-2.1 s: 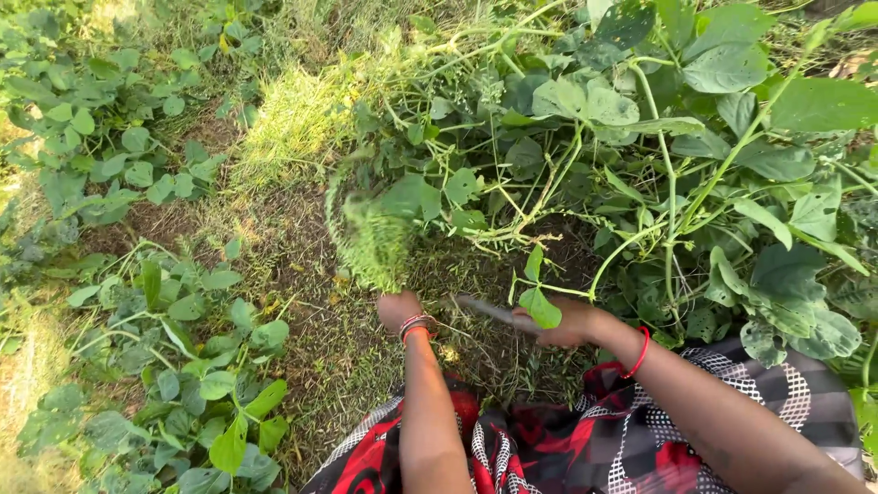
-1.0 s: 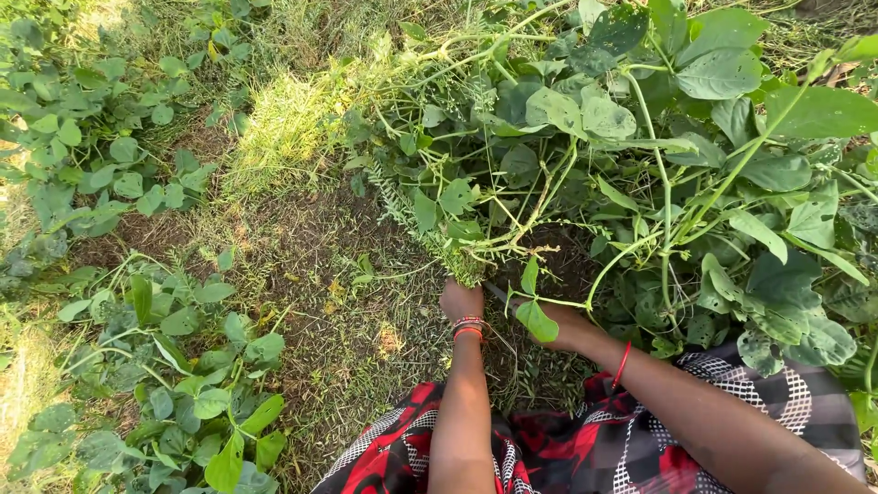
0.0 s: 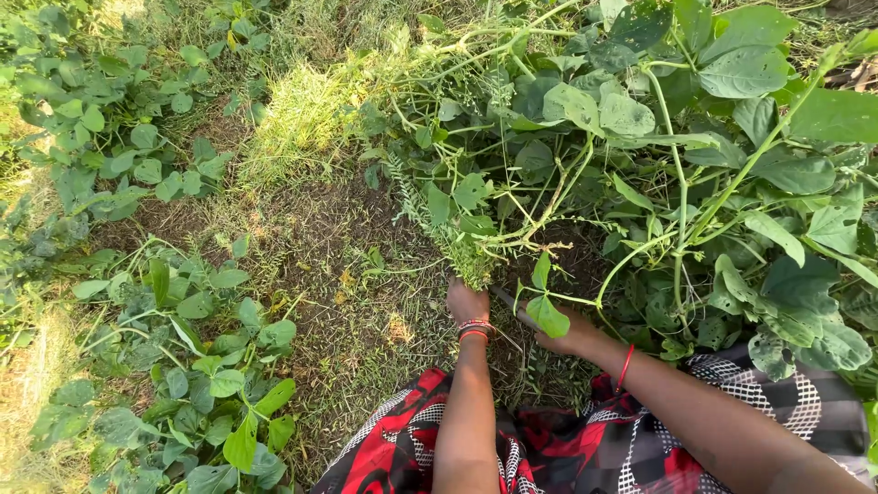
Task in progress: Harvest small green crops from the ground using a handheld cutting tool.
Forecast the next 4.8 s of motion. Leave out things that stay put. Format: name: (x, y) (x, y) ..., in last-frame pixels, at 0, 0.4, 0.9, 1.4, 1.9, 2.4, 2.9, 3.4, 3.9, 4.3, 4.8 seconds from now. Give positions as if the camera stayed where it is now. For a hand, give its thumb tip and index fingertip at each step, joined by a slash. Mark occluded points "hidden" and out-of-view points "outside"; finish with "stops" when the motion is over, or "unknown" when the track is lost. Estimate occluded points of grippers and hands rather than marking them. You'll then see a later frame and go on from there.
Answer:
bunch of feathery green plants: (453, 240) (428, 241) (433, 235) (456, 240) (453, 238) (451, 241) (446, 237) (449, 237) (416, 232) (441, 243) (482, 243)
small metal sickle: (513, 305) (521, 368) (536, 275) (516, 301) (517, 283) (516, 301) (518, 293) (518, 296) (531, 327) (516, 291) (514, 320)
left hand: (484, 293)/(459, 280) (453, 277)/(445, 283) (464, 278)/(446, 278) (474, 286)/(462, 278) (476, 284)/(457, 275) (469, 286)/(457, 279) (473, 280)/(459, 287) (484, 278)/(458, 279) (442, 277)/(436, 281) (485, 266)/(467, 273) (466, 291)/(460, 281)
right hand: (539, 339)/(530, 311) (548, 383)/(521, 358) (573, 322)/(557, 291) (544, 336)/(538, 320) (541, 315)/(538, 304) (546, 331)/(533, 316) (561, 329)/(563, 325) (552, 327)/(535, 308) (573, 354)/(545, 333) (545, 327)/(538, 302) (535, 338)/(518, 305)

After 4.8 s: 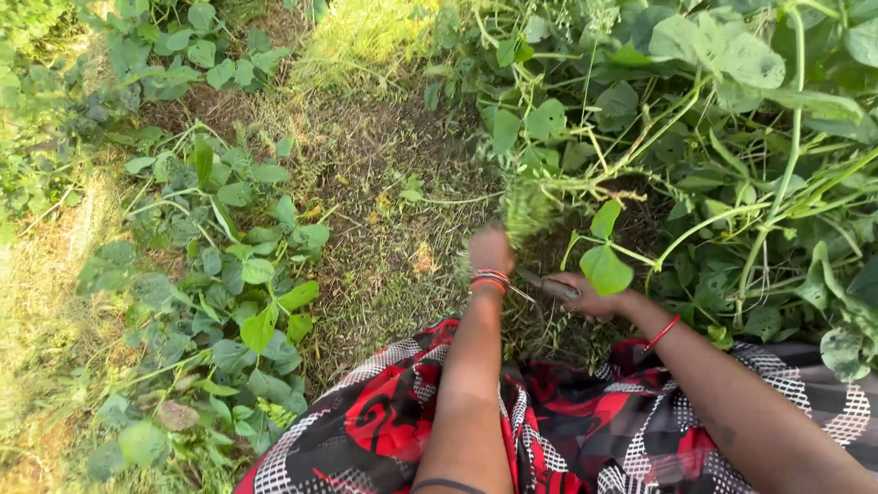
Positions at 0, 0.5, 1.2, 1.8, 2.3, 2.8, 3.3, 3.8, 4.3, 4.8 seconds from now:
bunch of feathery green plants: (528, 199) (492, 194) (448, 193) (469, 192) (471, 192) (470, 195) (459, 196) (374, 210) (470, 179) (468, 182)
small metal sickle: (543, 283) (544, 273) (551, 250) (546, 273) (563, 255) (546, 255) (546, 250) (599, 202) (541, 240) (534, 278)
left hand: (500, 245)/(496, 234) (516, 250)/(488, 249) (462, 254)/(448, 254) (487, 255)/(467, 251) (487, 257)/(467, 253) (489, 258)/(469, 252) (483, 258)/(464, 252) (413, 215)/(428, 234) (506, 225)/(489, 238) (496, 222)/(488, 234)
right hand: (561, 304)/(550, 269) (558, 298)/(554, 272) (575, 290)/(578, 277) (562, 336)/(564, 313) (576, 315)/(585, 290) (568, 309)/(577, 283) (570, 301)/(575, 288) (582, 243)/(598, 234) (554, 291)/(563, 278) (553, 314)/(558, 296)

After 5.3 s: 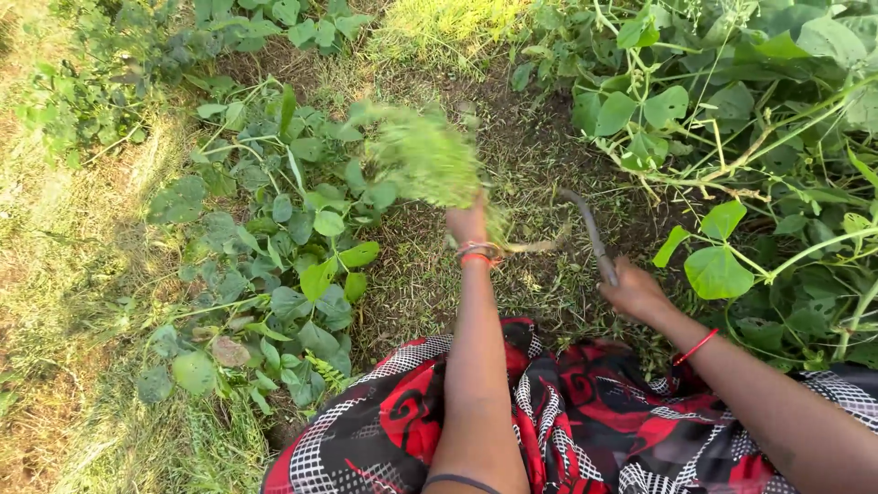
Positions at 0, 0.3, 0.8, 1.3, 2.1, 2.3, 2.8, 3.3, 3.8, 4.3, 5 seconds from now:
bunch of feathery green plants: (429, 161) (547, 192) (539, 179) (585, 203) (587, 215) (584, 217) (520, 159) (546, 199) (562, 180) (563, 210) (572, 208)
small metal sickle: (594, 236) (578, 280) (550, 279) (562, 309) (568, 293) (555, 301) (585, 257) (546, 297) (593, 279) (547, 301) (569, 302)
left hand: (481, 191)/(470, 198) (562, 251)/(525, 232) (520, 239)/(510, 222) (565, 263)/(546, 233) (560, 266)/(541, 239) (533, 255)/(532, 245) (534, 228)/(508, 216) (508, 243)/(502, 236) (574, 245)/(540, 220) (518, 248)/(517, 238) (555, 265)/(532, 241)
right hand: (601, 289)/(617, 278) (585, 317)/(595, 291) (563, 315)/(570, 306) (558, 327)/(568, 311) (568, 318)/(578, 302) (563, 328)/(568, 310) (590, 300)/(604, 284) (566, 328)/(569, 310) (599, 305)/(609, 282) (561, 330)/(568, 318) (572, 324)/(579, 304)

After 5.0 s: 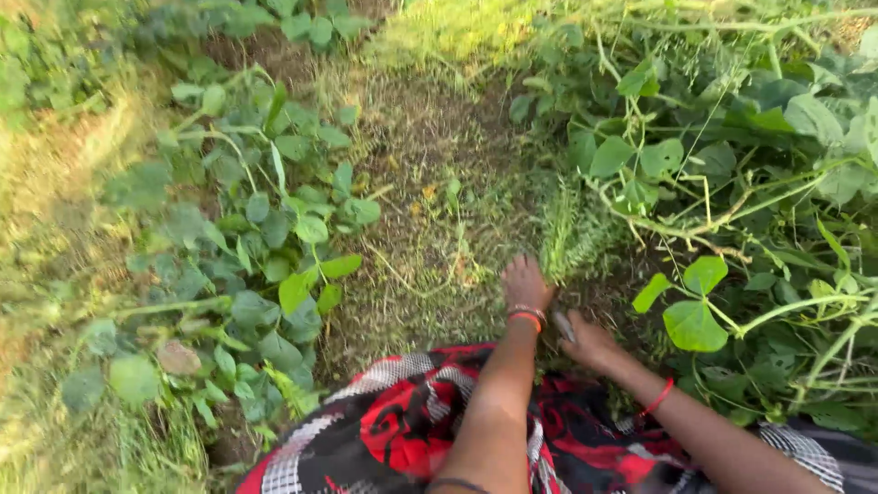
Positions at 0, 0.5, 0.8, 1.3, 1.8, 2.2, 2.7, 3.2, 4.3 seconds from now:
bunch of feathery green plants: (573, 231) (510, 194) (534, 223) (527, 227) (479, 212) (503, 223) (514, 224) (505, 206) (489, 198)
small metal sickle: (561, 322) (523, 298) (551, 304) (521, 319) (530, 305) (527, 304) (522, 320) (517, 303) (526, 308)
left hand: (551, 285)/(531, 259) (470, 249)/(465, 234) (515, 282)/(498, 256) (474, 269)/(473, 260) (496, 275)/(467, 261) (475, 283)/(467, 268) (503, 289)/(487, 272) (471, 255)/(467, 237) (453, 249)/(450, 238)
right hand: (563, 345)/(571, 325) (547, 342)/(552, 319) (559, 336)/(567, 321) (546, 354)/(548, 344) (546, 349)/(551, 321) (546, 344)/(550, 323) (534, 350)/(539, 336) (543, 342)/(545, 331) (550, 346)/(553, 330)

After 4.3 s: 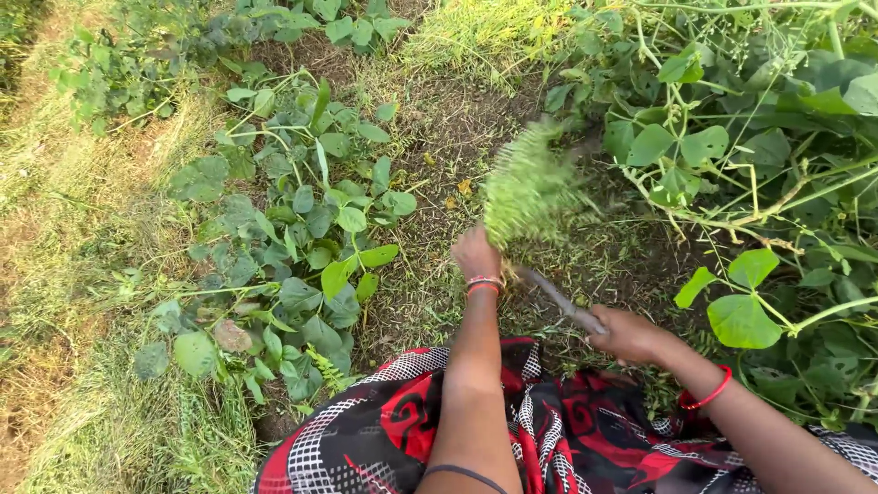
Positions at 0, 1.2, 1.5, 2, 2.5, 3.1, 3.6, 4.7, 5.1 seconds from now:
bunch of feathery green plants: (527, 189) (516, 180) (598, 217) (576, 207) (579, 206) (570, 221) (494, 158) (592, 206) (570, 212)
small metal sickle: (562, 301) (589, 274) (589, 329) (579, 313) (579, 306) (560, 325) (614, 258) (603, 299) (565, 310)
left hand: (489, 240)/(486, 229) (517, 244)/(503, 232) (576, 270)/(566, 261) (574, 269)/(547, 254) (560, 260)/(545, 249) (522, 270)/(522, 261) (502, 223)/(484, 214) (584, 270)/(561, 246) (530, 256)/(526, 239)
right hand: (587, 340)/(591, 324) (603, 323)/(612, 309) (589, 348)/(596, 326) (591, 343)/(598, 330) (596, 335)/(601, 323) (574, 350)/(581, 342) (619, 303)/(639, 290) (599, 321)/(605, 290) (580, 337)/(572, 306)

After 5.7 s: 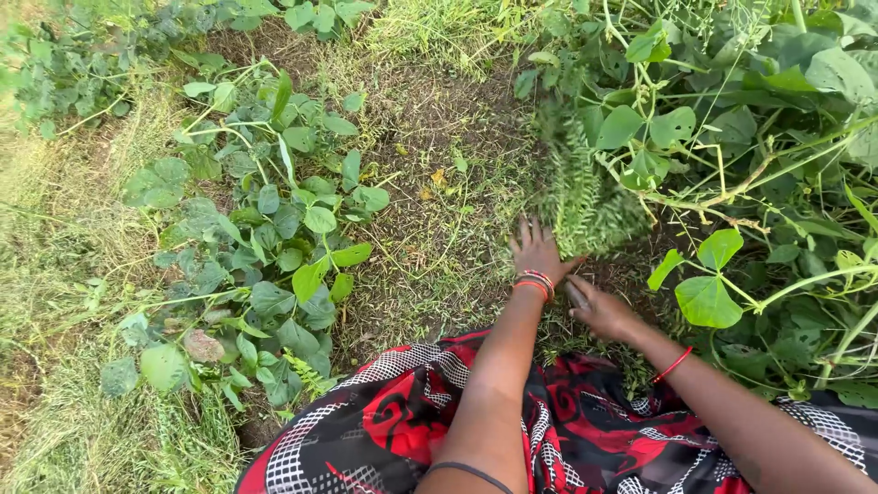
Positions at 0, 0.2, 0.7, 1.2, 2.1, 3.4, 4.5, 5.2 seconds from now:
bunch of feathery green plants: (587, 206) (579, 206) (509, 176) (536, 196) (584, 212) (561, 212) (561, 196) (557, 192)
small metal sickle: (573, 294) (560, 302) (554, 262) (536, 299) (558, 299) (555, 283) (582, 274) (581, 278)
left hand: (585, 255)/(543, 218) (540, 256)/(535, 238) (489, 239)/(464, 216) (498, 251)/(495, 231) (544, 254)/(547, 236) (512, 238)/(516, 228) (528, 243)/(529, 223) (552, 246)/(533, 228)
right hand: (571, 313)/(573, 273) (558, 322)/(553, 281) (561, 306)/(562, 266) (547, 327)/(534, 286) (554, 322)/(557, 284) (575, 318)/(562, 291) (597, 307)/(588, 279) (590, 305)/(581, 275)

